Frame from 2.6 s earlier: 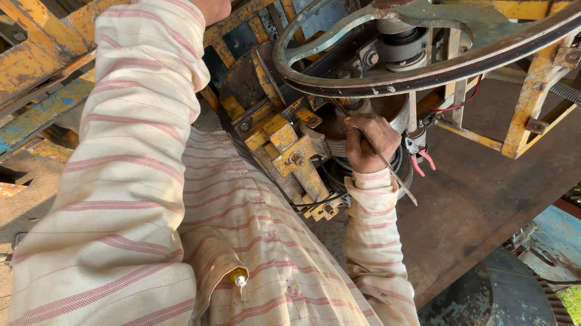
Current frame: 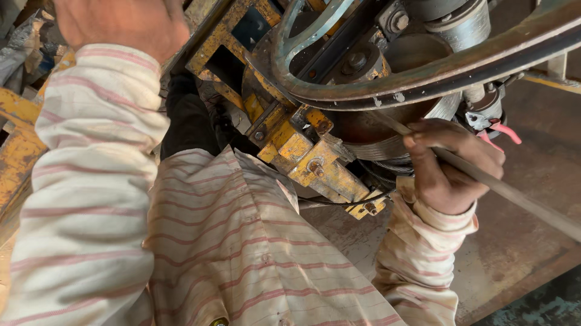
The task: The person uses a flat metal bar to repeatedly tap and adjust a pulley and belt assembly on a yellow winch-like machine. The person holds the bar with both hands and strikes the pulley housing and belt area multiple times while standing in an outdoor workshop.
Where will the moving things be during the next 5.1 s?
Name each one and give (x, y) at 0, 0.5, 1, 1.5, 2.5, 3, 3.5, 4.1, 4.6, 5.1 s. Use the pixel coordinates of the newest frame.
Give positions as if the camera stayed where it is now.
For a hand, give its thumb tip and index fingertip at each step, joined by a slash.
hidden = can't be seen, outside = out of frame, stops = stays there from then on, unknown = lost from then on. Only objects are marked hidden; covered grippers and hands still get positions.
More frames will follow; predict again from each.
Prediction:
flat steel ruler bar: (472, 170) (405, 197) (359, 196) (340, 189) (354, 213) (382, 218) (355, 199) (391, 149) (363, 184) (389, 166)
right hand: (412, 137)/(419, 140) (390, 187)/(402, 184) (358, 215)/(370, 203) (332, 163)/(336, 163) (338, 180)/(337, 161) (346, 159)/(355, 160) (338, 142)/(345, 141) (342, 130)/(347, 132) (336, 143)/(345, 141) (345, 137)/(348, 146)

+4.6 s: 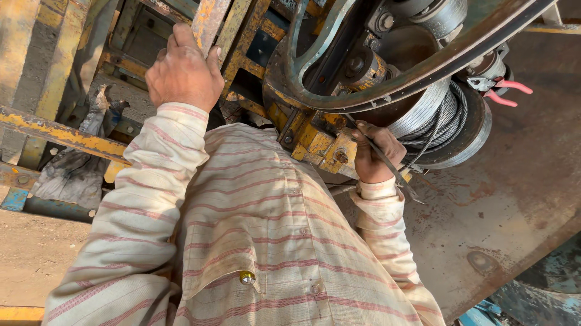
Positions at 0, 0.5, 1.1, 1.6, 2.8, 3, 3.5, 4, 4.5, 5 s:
flat steel ruler bar: (383, 158) (402, 140) (385, 140) (398, 172) (318, 189) (317, 187) (321, 182) (342, 163) (395, 238) (359, 201)
left hand: (218, 52)/(185, 40) (214, 53)/(182, 40) (203, 49)/(169, 38) (189, 44)/(155, 34) (194, 41)/(159, 27) (198, 41)/(159, 22) (201, 42)/(164, 29) (202, 44)/(160, 18) (187, 45)/(149, 33) (180, 59)/(135, 35)
right hand: (354, 130)/(361, 127) (361, 124)/(365, 131) (355, 123)/(358, 127) (375, 145)/(378, 144) (317, 175)/(323, 164) (315, 174)/(322, 164) (319, 171)/(323, 162) (338, 152)/(336, 153) (402, 238)/(385, 227) (372, 203)/(367, 198)

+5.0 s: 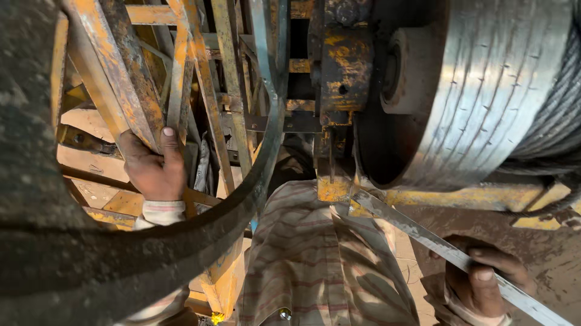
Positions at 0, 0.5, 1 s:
flat steel ruler bar: (454, 255) (498, 238) (507, 265)
left hand: (170, 129)/(137, 125) (175, 123)/(148, 132) (172, 128)/(145, 133)
right hand: (482, 267)/(477, 249) (534, 266)/(510, 257) (531, 283)/(508, 258)

